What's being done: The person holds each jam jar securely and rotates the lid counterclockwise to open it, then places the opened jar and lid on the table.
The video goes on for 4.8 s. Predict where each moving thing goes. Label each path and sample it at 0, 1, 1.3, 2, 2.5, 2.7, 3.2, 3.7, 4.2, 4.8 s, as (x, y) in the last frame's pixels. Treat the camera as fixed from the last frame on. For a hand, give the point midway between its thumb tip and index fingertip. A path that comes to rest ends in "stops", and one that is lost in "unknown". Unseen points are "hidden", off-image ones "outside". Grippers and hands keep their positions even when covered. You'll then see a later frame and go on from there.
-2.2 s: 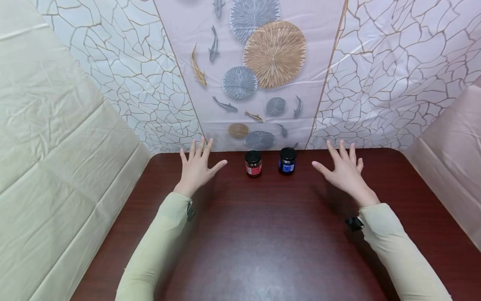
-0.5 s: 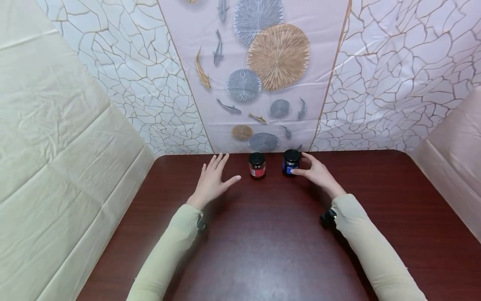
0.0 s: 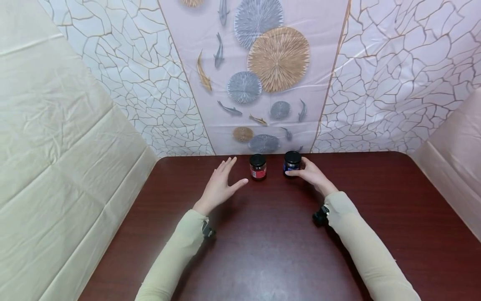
glass jam jar with blue label: (292, 167) (292, 167) (293, 165) (300, 144) (302, 136) (302, 136) (302, 142) (300, 154) (298, 166) (292, 177)
black jar lid with white inside: (292, 156) (293, 156) (294, 154) (302, 133) (304, 123) (304, 123) (304, 128) (301, 139) (299, 152) (292, 163)
left hand: (247, 168) (250, 171) (251, 172) (251, 174) (252, 175) (252, 175) (254, 176) (254, 175) (263, 164) (276, 161)
right hand: (295, 164) (295, 163) (295, 161) (300, 141) (300, 132) (300, 132) (299, 136) (296, 149) (295, 162) (289, 174)

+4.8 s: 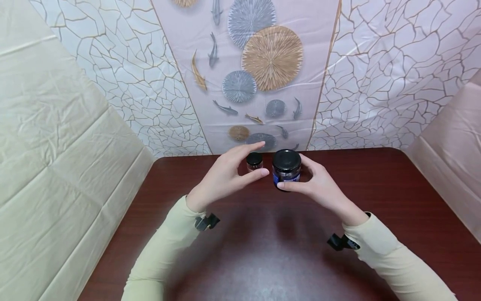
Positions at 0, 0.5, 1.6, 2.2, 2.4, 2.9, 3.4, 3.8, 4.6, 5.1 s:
glass jam jar with blue label: (286, 174) (280, 184) (274, 197) (272, 190) (275, 188) (279, 183) (281, 178) (281, 189) (280, 185) (280, 182)
black jar lid with white inside: (286, 160) (278, 170) (274, 184) (270, 177) (271, 175) (270, 170) (274, 165) (279, 174) (278, 171) (277, 168)
left hand: (271, 159) (280, 172) (290, 188) (290, 175) (290, 172) (287, 162) (286, 158) (279, 172) stops
right hand: (284, 171) (276, 181) (275, 196) (270, 188) (271, 184) (273, 177) (276, 172) (279, 184) stops

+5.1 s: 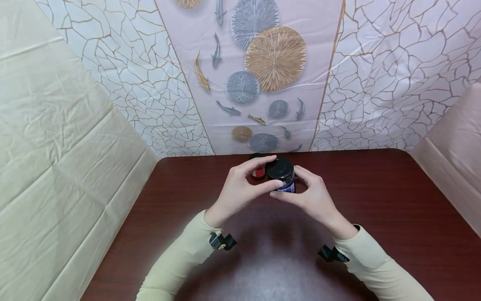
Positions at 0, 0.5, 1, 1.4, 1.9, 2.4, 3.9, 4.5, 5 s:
glass jam jar with blue label: (283, 182) (279, 196) (280, 196) (282, 195) (284, 195) (280, 202) stops
black jar lid with white inside: (280, 169) (275, 184) (276, 183) (278, 181) (280, 180) (276, 187) (275, 186) (276, 185) (278, 185)
left hand: (283, 170) (288, 182) (286, 183) (280, 182) (275, 182) (280, 187) (283, 187) (276, 187) (273, 186)
right hand: (279, 182) (276, 196) (278, 194) (279, 192) (281, 191) (278, 199) (277, 197) stops

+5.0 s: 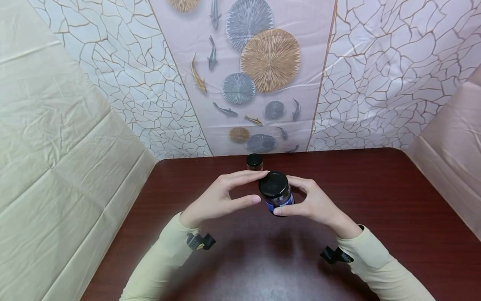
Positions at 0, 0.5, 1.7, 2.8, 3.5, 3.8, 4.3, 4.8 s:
glass jam jar with blue label: (278, 199) (277, 201) (273, 206) (276, 205) (277, 205) (277, 205) (275, 208) (275, 209)
black jar lid with white inside: (274, 184) (272, 186) (268, 191) (269, 191) (271, 190) (270, 191) stops
left hand: (268, 186) (269, 187) (285, 192) (282, 192) (274, 192) (273, 191) (279, 195) (287, 195)
right hand: (276, 195) (275, 197) (271, 205) (274, 203) (275, 204) (275, 205) stops

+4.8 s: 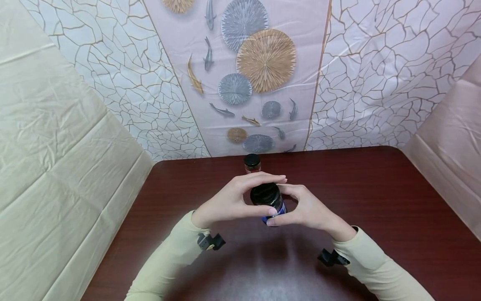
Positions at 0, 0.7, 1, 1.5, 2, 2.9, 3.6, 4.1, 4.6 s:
glass jam jar with blue label: (272, 209) (273, 208) (274, 207) (275, 206) (276, 202) (280, 200) (283, 197) (288, 196) (293, 195)
black jar lid with white inside: (265, 194) (265, 195) (264, 195) (262, 193) (246, 172) (219, 156) (204, 157) (201, 160) (200, 167)
left hand: (284, 195) (277, 197) (274, 197) (271, 196) (255, 174) (225, 156) (210, 156) (206, 159) (204, 167)
right hand: (270, 207) (271, 207) (271, 207) (273, 207) (276, 205) (279, 201) (283, 197) (287, 197) (291, 195)

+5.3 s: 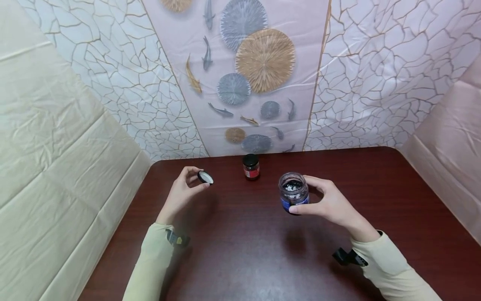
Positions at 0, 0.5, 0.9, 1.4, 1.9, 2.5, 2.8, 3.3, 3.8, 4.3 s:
glass jam jar with blue label: (294, 193) (294, 193) (293, 193) (296, 193) (297, 192) (297, 191) (298, 190) (301, 187) (302, 185) (304, 183)
black jar lid with white inside: (205, 177) (207, 182) (210, 185) (210, 189) (210, 191) (209, 192) (208, 192) (208, 193) (205, 193) (204, 194)
left hand: (209, 178) (211, 182) (213, 185) (214, 188) (214, 190) (214, 190) (212, 191) (212, 192) stops
right hand: (292, 194) (293, 193) (292, 193) (295, 193) (295, 192) (296, 190) (297, 190) (300, 187) (301, 184) (304, 182)

